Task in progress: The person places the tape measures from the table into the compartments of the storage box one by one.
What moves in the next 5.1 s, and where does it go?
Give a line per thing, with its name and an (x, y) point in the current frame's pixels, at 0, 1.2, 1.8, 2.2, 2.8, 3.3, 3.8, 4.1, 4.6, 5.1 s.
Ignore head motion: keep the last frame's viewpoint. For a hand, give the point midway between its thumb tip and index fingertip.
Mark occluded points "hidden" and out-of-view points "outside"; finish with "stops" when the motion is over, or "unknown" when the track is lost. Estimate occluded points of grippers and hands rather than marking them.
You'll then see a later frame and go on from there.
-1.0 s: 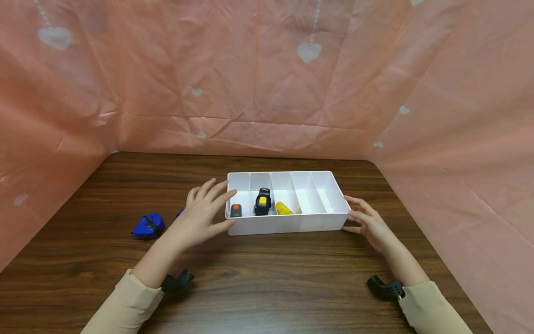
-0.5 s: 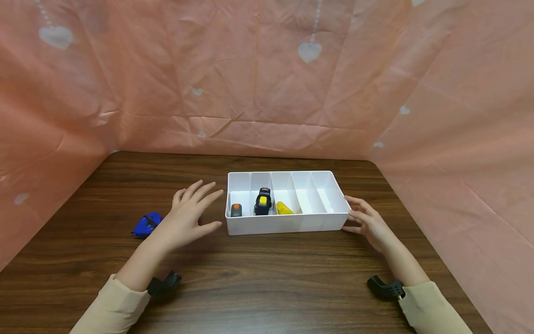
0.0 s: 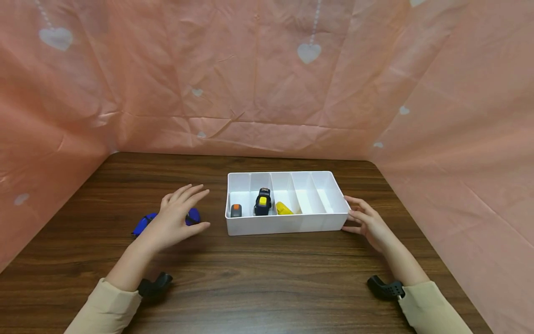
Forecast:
left hand: (214, 208) (200, 210) (196, 213) (196, 216) (195, 218) (196, 218) (196, 218) (197, 217) (197, 213) (197, 209)

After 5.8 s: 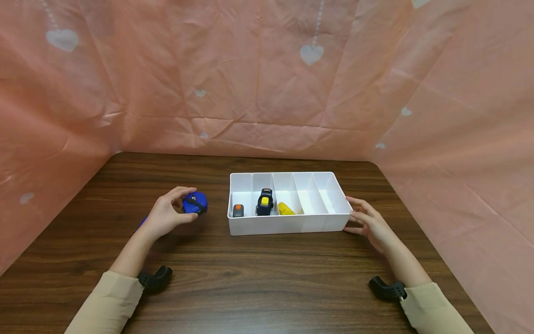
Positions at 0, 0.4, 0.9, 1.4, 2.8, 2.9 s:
blue teardrop-shaped tape measure: (194, 203) (196, 200) (200, 194) (205, 191) (218, 186) hidden
left hand: (203, 203) (205, 198) (209, 193) (213, 188) (226, 184) unknown

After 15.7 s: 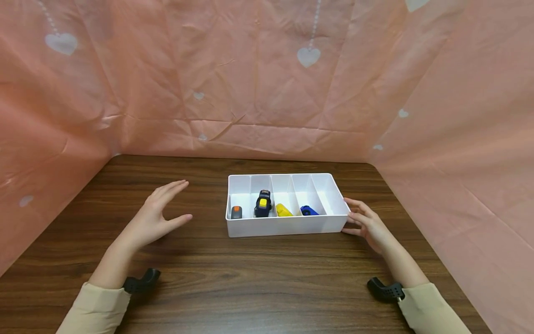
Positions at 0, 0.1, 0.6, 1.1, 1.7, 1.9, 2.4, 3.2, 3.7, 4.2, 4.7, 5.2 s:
left hand: (196, 201) (193, 202) (180, 204) (172, 206) (166, 211) (164, 212) (162, 215) (159, 221) (160, 223) (161, 225) (161, 224) (163, 220)

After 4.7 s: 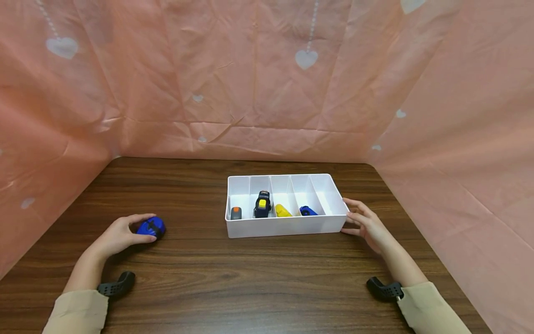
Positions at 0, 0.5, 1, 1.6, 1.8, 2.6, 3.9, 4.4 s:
blue teardrop-shaped tape measure: (151, 228) (152, 224) (155, 219) (162, 212) (164, 211) (173, 205) (217, 190) hidden
left hand: (161, 226) (163, 221) (166, 215) (172, 209) (174, 209) (186, 202) (229, 190) unknown

